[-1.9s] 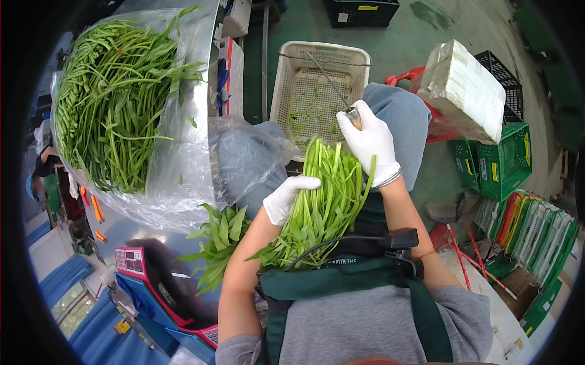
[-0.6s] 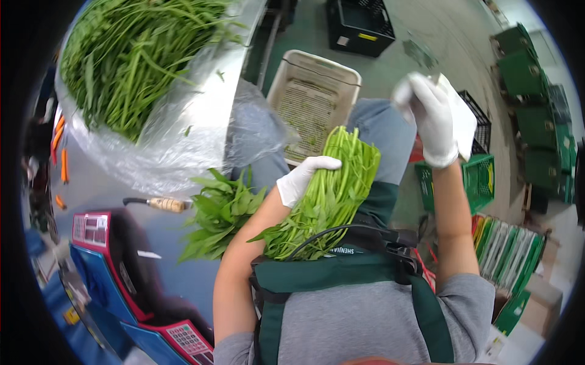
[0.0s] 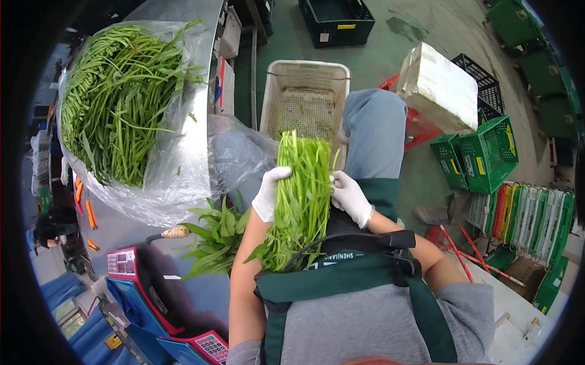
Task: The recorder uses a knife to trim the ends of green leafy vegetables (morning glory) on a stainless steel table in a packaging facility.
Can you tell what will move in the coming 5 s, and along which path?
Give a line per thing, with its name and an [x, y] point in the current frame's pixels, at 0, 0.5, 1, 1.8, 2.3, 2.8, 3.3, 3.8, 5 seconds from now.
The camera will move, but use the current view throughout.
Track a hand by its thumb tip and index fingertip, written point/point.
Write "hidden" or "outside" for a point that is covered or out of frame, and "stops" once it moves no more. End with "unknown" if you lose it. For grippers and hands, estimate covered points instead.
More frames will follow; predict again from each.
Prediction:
knife with wooden handle: [169, 235] [169, 235] [169, 235] [145, 217] [343, 125] [340, 102] [161, 161] [324, 128] [169, 217]
bunch of morning glory: [297, 203] [286, 202] [284, 203] [288, 214] [266, 209] [260, 208] [274, 219] [269, 203] [288, 221]
left hand: [286, 169]/[314, 161] [262, 184]/[296, 159] [273, 176]/[307, 157] [277, 168]/[302, 155] [236, 184]/[295, 164] [220, 184]/[284, 166] [244, 167]/[282, 158] [248, 181]/[275, 153] [294, 157]/[316, 148]
right hand: [325, 185]/[325, 181] [318, 182]/[328, 183] [320, 163]/[333, 161] [155, 222]/[155, 212] [332, 136]/[329, 124] [344, 116]/[347, 109] [181, 163]/[182, 148] [329, 135]/[331, 126] [132, 296]/[80, 282]

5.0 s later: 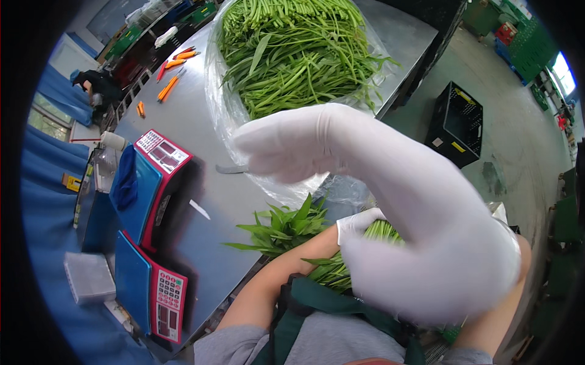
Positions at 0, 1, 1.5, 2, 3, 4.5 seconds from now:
bunch of morning glory: [352, 255] [370, 242] [376, 226] [462, 202] [425, 174] [424, 197]
left hand: [400, 220]/[411, 225] [393, 207]/[404, 213] [395, 187]/[407, 191] [504, 160]/[501, 155] [432, 197]/[433, 183] [417, 190]/[419, 188]
right hand: [361, 229]/[269, 142] [416, 162]/[385, 107] [478, 183]/[478, 160] [454, 211]/[455, 179] [426, 218]/[439, 170] [439, 204]/[434, 189]

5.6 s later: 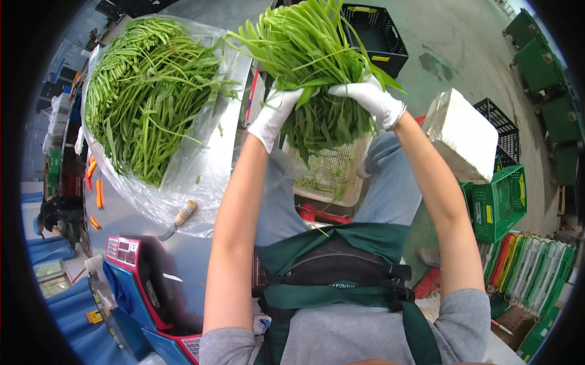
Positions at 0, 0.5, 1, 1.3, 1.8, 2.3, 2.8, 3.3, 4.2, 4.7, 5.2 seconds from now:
bunch of morning glory: [318, 78] [324, 121] [333, 133] [338, 128] [367, 125] [412, 130] [362, 116] [330, 130] [354, 118] [352, 124] [376, 108]
smaller bunch of morning glory: hidden hidden hidden hidden [292, 141] [216, 246] [210, 262] stops
left hand: [313, 89]/[312, 76] [295, 102]/[306, 95] [303, 123]/[315, 115] [308, 122]/[315, 116] [297, 122]/[303, 117] [154, 266]/[156, 242] [186, 326]/[189, 319] [347, 171]/[330, 141] [314, 137]/[326, 133] [335, 153]/[339, 152] [332, 147]/[285, 118]
right hand: [329, 89]/[325, 78] [361, 98]/[336, 94] [366, 111]/[345, 107] [352, 124]/[340, 109] [370, 128]/[354, 111] [444, 92]/[429, 79] [358, 109]/[344, 99] [321, 130]/[310, 112] [352, 136]/[345, 128] [357, 135]/[359, 127] [398, 129]/[388, 116]

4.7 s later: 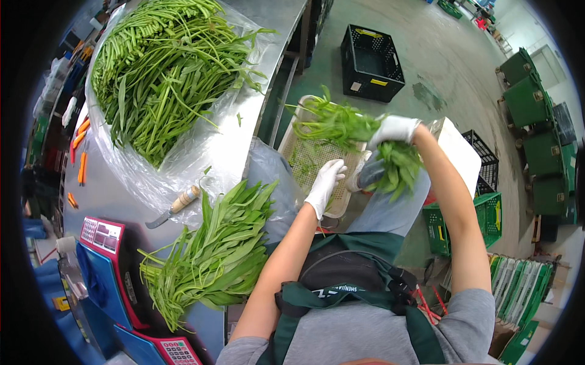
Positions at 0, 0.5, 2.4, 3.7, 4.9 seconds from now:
bunch of morning glory: [366, 135] [400, 122] [438, 107] [423, 158] [416, 156]
left hand: [341, 161]/[342, 162] [358, 149]/[323, 115] [336, 124]/[349, 122] [331, 138]/[336, 140] [323, 110]/[326, 105]
right hand: [370, 145]/[370, 139] [417, 141]/[406, 131] [482, 123]/[461, 100] [462, 186]/[443, 165] [464, 179]/[451, 164]

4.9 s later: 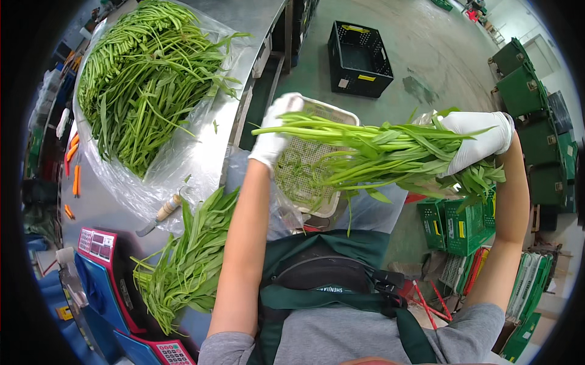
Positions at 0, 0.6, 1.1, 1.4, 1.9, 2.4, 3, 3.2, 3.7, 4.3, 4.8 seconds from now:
bunch of morning glory: [393, 153] [399, 149] [411, 150] [415, 143] [406, 149] [413, 124] [362, 123] [366, 118] [380, 116] [398, 126] [427, 112]
left hand: [300, 109]/[304, 104] [373, 150]/[372, 125] [319, 132]/[319, 135] [324, 140]/[325, 138] [368, 146]/[392, 152] [295, 108]/[301, 105] [335, 129]/[342, 136] [327, 131]/[330, 136] [322, 124]/[345, 121] [294, 122]/[321, 114] [307, 123]/[315, 133]
right hand: [446, 177]/[433, 160] [420, 165]/[411, 152] [432, 166]/[421, 152] [451, 167]/[435, 142] [456, 164]/[432, 132] [434, 136]/[422, 121] [389, 137]/[381, 131] [399, 135]/[388, 126] [441, 139]/[410, 103] [438, 139]/[420, 118] [454, 123]/[436, 104]

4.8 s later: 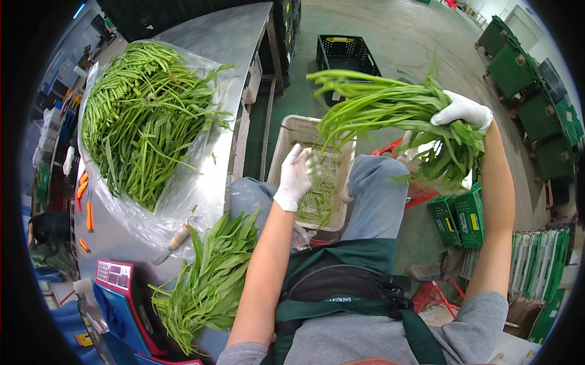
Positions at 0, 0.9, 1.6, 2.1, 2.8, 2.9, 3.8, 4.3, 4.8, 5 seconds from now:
bunch of morning glory: [407, 114] [396, 147] [395, 145] [391, 144] [397, 150] [394, 147] [399, 137] [395, 133] [387, 145] [389, 141]
left hand: [296, 146]/[305, 154] [299, 154]/[301, 160] [320, 140]/[322, 136] [314, 142]/[310, 127] [314, 146]/[327, 138] [301, 146]/[325, 135] [288, 136]/[327, 133] [310, 168]/[350, 156] [331, 159]/[356, 160] [331, 167]/[342, 178]
right hand: [435, 120]/[416, 104] [427, 159]/[414, 137] [422, 160]/[413, 137] [429, 168]/[413, 138] [455, 165]/[431, 126] [456, 159]/[430, 120] [450, 147]/[427, 116] [427, 138]/[411, 121] [426, 154]/[408, 125] [430, 152]/[414, 121]

